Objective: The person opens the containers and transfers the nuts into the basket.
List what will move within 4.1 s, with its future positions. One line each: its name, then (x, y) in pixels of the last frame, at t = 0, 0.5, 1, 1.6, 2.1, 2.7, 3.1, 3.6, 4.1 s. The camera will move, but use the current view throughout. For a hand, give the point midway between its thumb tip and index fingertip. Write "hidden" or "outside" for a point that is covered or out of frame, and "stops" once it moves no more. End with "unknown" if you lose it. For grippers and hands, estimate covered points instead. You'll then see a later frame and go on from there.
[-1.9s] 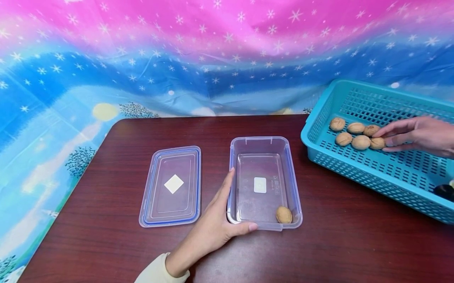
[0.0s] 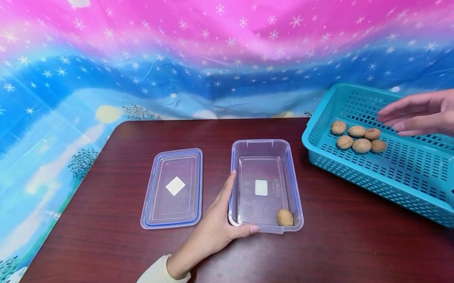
right hand: (387, 119) (354, 135) (323, 151) (293, 170) (272, 185) (270, 198) (269, 207) (272, 212) (274, 217)

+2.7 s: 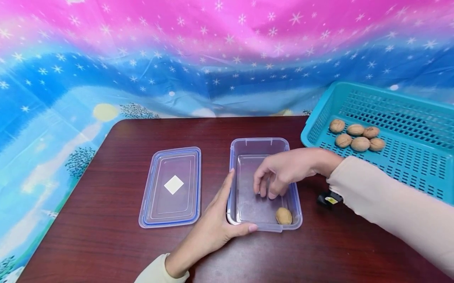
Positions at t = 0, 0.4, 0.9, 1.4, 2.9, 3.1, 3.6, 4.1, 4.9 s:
brown walnut: (284, 215) (284, 215) (284, 215) (281, 217) (274, 216) (274, 216) (272, 214) (272, 204) (309, 171)
right hand: (269, 197) (268, 206) (271, 211) (273, 215) (275, 219) (275, 220) (273, 218) (274, 208) (310, 170)

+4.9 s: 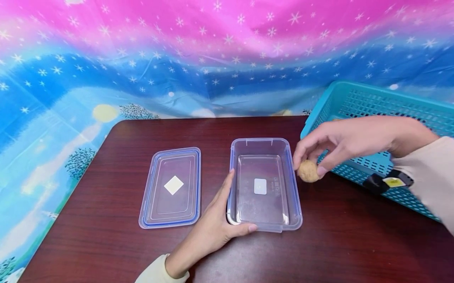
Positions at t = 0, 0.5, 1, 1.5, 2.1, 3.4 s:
brown walnut: (309, 171) (354, 139) (380, 125) (393, 129) (395, 132) hidden
right hand: (309, 170) (356, 134) (385, 123) (397, 125) (397, 128) unknown

